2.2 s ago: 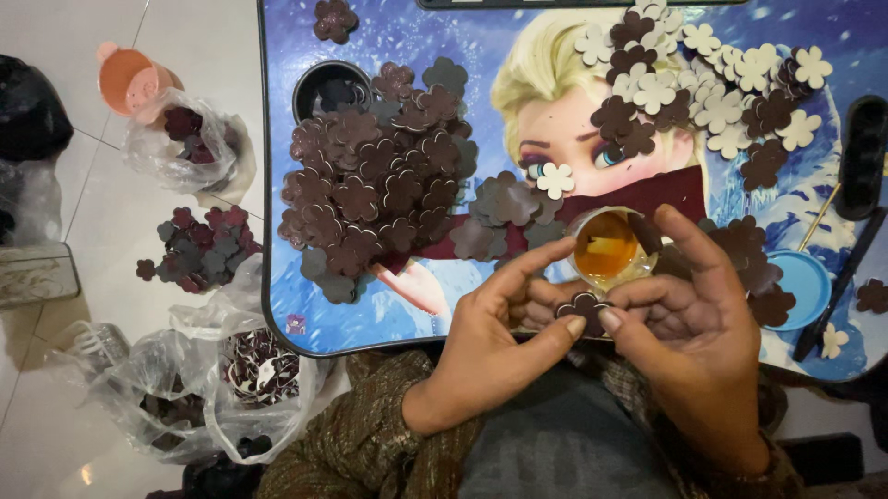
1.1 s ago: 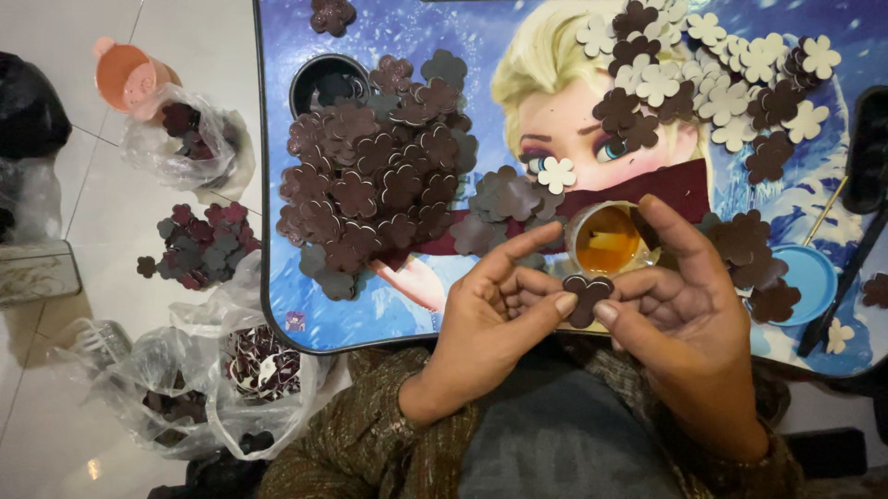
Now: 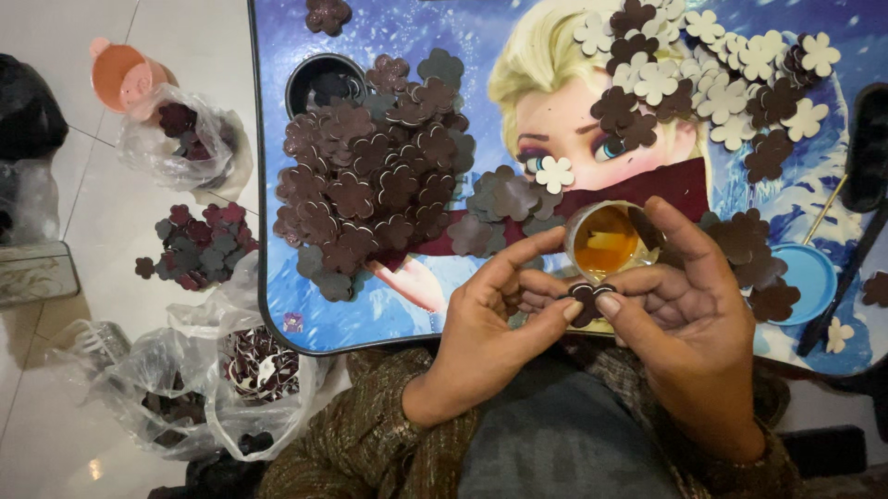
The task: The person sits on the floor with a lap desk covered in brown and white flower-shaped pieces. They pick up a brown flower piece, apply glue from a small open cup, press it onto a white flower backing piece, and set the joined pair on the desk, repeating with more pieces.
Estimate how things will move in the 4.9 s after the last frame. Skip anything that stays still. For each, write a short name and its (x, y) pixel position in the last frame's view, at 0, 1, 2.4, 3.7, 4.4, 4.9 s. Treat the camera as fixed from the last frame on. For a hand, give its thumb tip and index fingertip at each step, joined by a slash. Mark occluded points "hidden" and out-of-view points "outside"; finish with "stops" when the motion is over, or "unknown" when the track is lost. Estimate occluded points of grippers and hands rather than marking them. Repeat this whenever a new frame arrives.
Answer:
left hand: (573, 311)/(561, 231) (566, 290)/(554, 225) (584, 318)/(564, 227) (472, 257)/(446, 198) (358, 99)/(320, 42) (341, 60)/(324, 10)
right hand: (611, 301)/(657, 208) (641, 297)/(706, 204) (614, 303)/(663, 205) (632, 322)/(680, 310) (637, 313)/(666, 290) (645, 308)/(674, 289)

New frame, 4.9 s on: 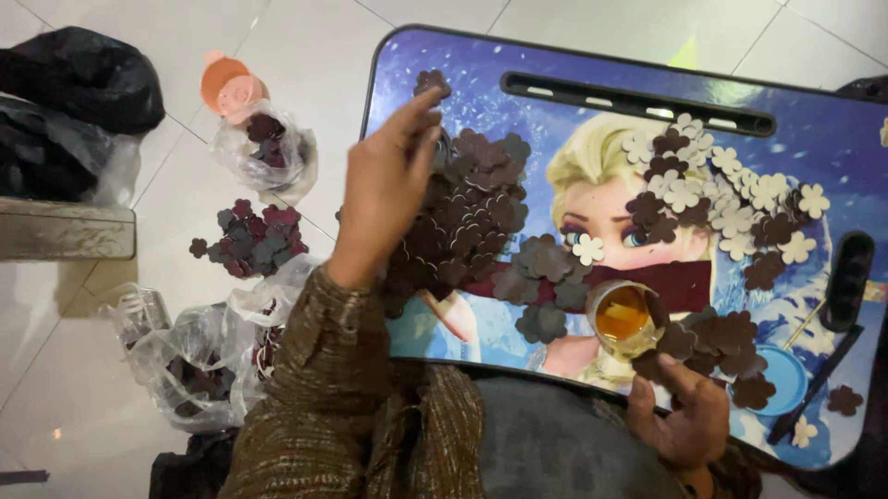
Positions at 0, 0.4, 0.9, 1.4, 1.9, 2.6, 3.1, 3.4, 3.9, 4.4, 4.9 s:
small open glue cup: (626, 315) (626, 315) (626, 315) (626, 315) (626, 315) (626, 315) (634, 318) (641, 327) (668, 330) (721, 317) (660, 299)
white flower piece with brown back: hidden hidden hidden hidden (730, 229) (564, 315) (584, 288) hidden hidden hidden hidden
left hand: (435, 129)/(431, 91) (425, 119)/(438, 107) (514, 295)/(545, 252) (548, 300)/(566, 257) (574, 307)/(588, 264) (566, 321)/(576, 307) (584, 295)/(587, 280) (585, 301)/(586, 287) (580, 317)/(595, 295) (584, 316)/(593, 302) (584, 320)/(600, 298)
right hand: (641, 375)/(668, 363) (640, 375)/(700, 370) (635, 380)/(671, 357) (755, 289)/(877, 233) (715, 242)/(784, 176) (600, 376)/(756, 308) (601, 348)/(745, 287) (619, 361)/(763, 290) (650, 367)/(796, 272) (689, 353)/(844, 292) (629, 345)/(714, 282)

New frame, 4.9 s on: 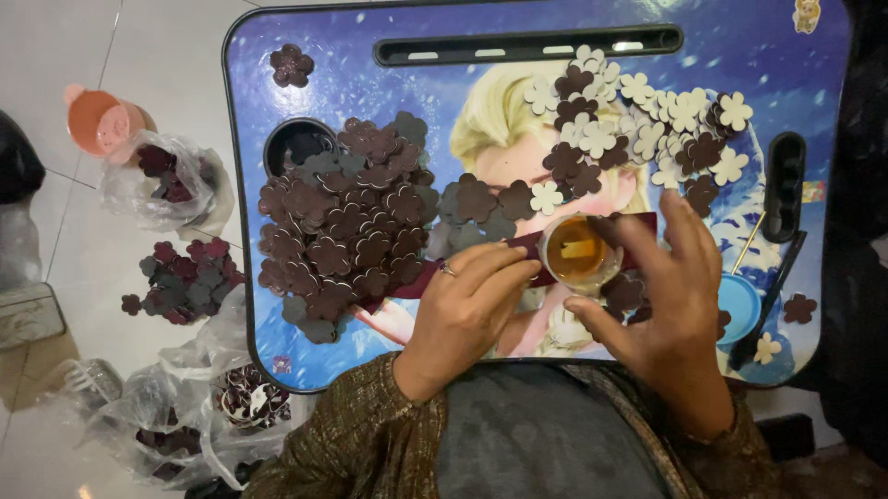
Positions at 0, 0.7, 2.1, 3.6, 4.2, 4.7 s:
white flower piece with brown back: hidden (520, 270) (557, 296) (599, 292) (600, 302) (609, 298)
dark brown flower piece: hidden hidden hidden (484, 306) (521, 305) (561, 289)
left hand: (520, 287)/(528, 262) (512, 276)/(516, 252) (536, 294)/(539, 227) (486, 329)/(474, 302) (507, 310)/(515, 291) (536, 274)/(563, 260)
right hand: (570, 301)/(633, 220) (566, 310)/(603, 269) (592, 302)/(569, 286) (621, 305)/(687, 274) (622, 310)/(709, 251) (640, 302)/(690, 210)

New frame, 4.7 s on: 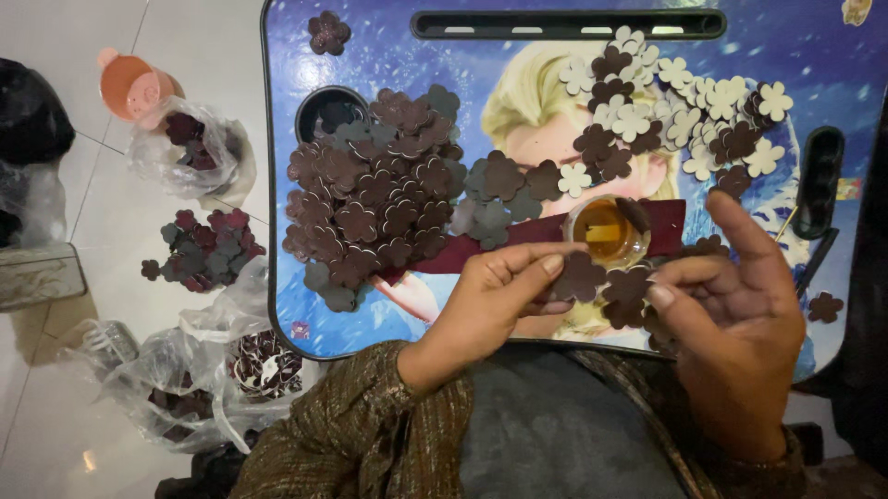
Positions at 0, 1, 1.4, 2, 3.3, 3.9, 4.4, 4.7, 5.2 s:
white flower piece with brown back: (627, 287) (582, 291) (581, 290) (575, 282) (622, 280) (622, 278) (564, 252) (572, 174) outside
dark brown flower piece: (579, 277) (580, 291) (580, 292) (574, 284) (615, 283) (616, 283) (560, 256) hidden hidden
left hand: (554, 260)/(583, 248) (542, 259)/(580, 255) (555, 273)/(569, 226) (565, 292)/(556, 218) (593, 277)/(589, 208) (594, 298)/(593, 211) (543, 270)/(544, 223) (382, 197)/(368, 155) (500, 245)/(497, 204)
right hand: (659, 292)/(717, 203) (607, 294)/(658, 203) (605, 294)/(662, 203) (620, 291)/(679, 209) (624, 292)/(680, 211) (624, 287)/(686, 206) (645, 290)/(711, 195) (709, 265)/(771, 199) (709, 179)/(799, 74)

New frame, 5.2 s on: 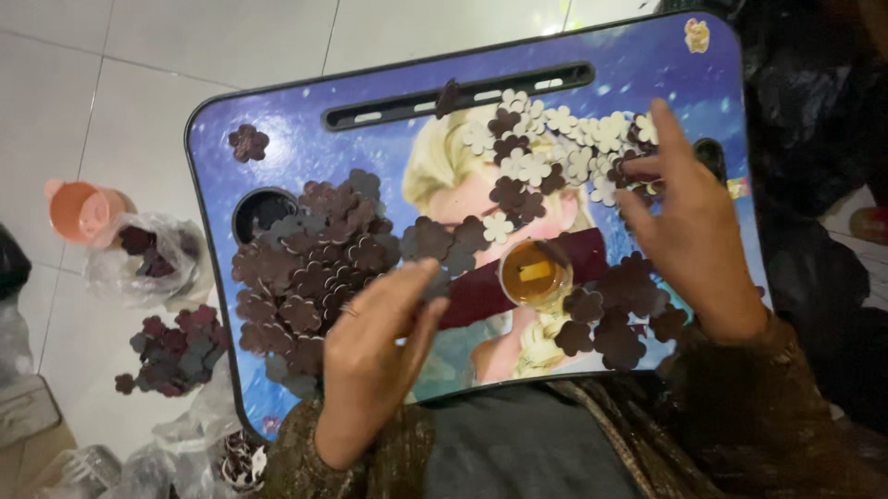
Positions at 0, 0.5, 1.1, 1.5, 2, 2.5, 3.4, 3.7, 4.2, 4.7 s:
white flower piece with brown back: (447, 98) (447, 98) (426, 71) (418, 60) hidden hidden hidden hidden hidden hidden
white flower piece with brown back: hidden hidden (692, 244) (698, 241) (687, 238) (594, 270) (462, 291) (470, 285) (502, 292) (527, 310)
left hand: (439, 301)/(425, 265) (467, 281)/(459, 237) (449, 67)/(442, 22) (437, 73)/(438, 47) (410, 76)/(404, 57) (447, 274)/(439, 229) (448, 297)/(450, 268) (453, 293)/(456, 263) (481, 296)/(485, 260) (504, 313)/(510, 271)
right hand: (618, 198)/(659, 102) (654, 182)/(688, 99) (715, 262)/(825, 212) (721, 254)/(836, 204) (702, 250)/(800, 186) (621, 279)/(672, 180) (516, 312)/(536, 269) (539, 325)/(560, 287) (573, 366)/(555, 339) (563, 328)/(527, 311)

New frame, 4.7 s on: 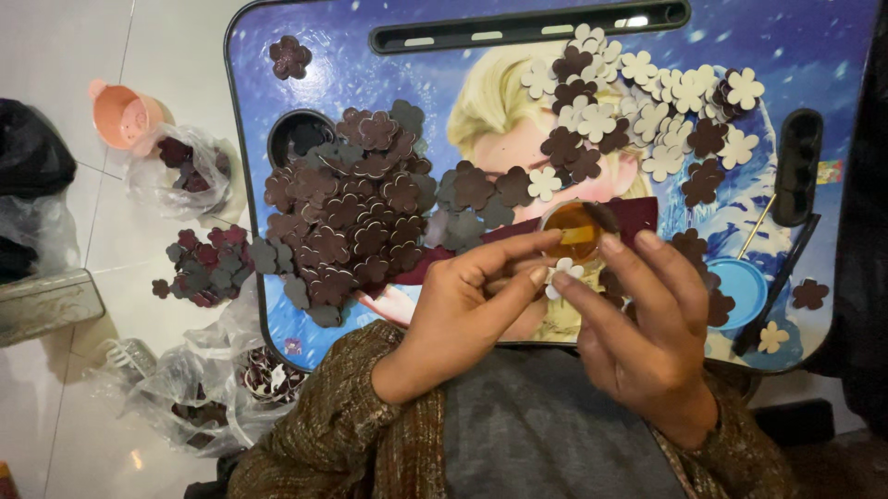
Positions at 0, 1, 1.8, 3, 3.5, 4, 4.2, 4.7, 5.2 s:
white flower piece with brown back: (561, 277) (557, 316) (597, 280) (585, 275) (586, 274) (588, 276) (590, 278) (627, 270) (589, 266)
dark brown flower piece: hidden hidden hidden hidden (486, 176) (498, 184) (514, 191) (574, 255) (586, 268)
left hand: (536, 277)/(549, 235) (540, 302)/(561, 277) (485, 195)/(478, 177) (489, 180)/(488, 171) (485, 181)/(479, 170) (485, 190)/(478, 173) (506, 203)/(507, 181) (538, 236)/(568, 208) (541, 237)/(571, 206)
right hand: (595, 301)/(562, 278) (576, 321)/(590, 312) (619, 285)/(657, 255) (606, 282)/(646, 245) (607, 281)/(646, 245) (611, 281)/(651, 244) (612, 286)/(668, 236) (654, 271)/(684, 198) (619, 274)/(646, 201)

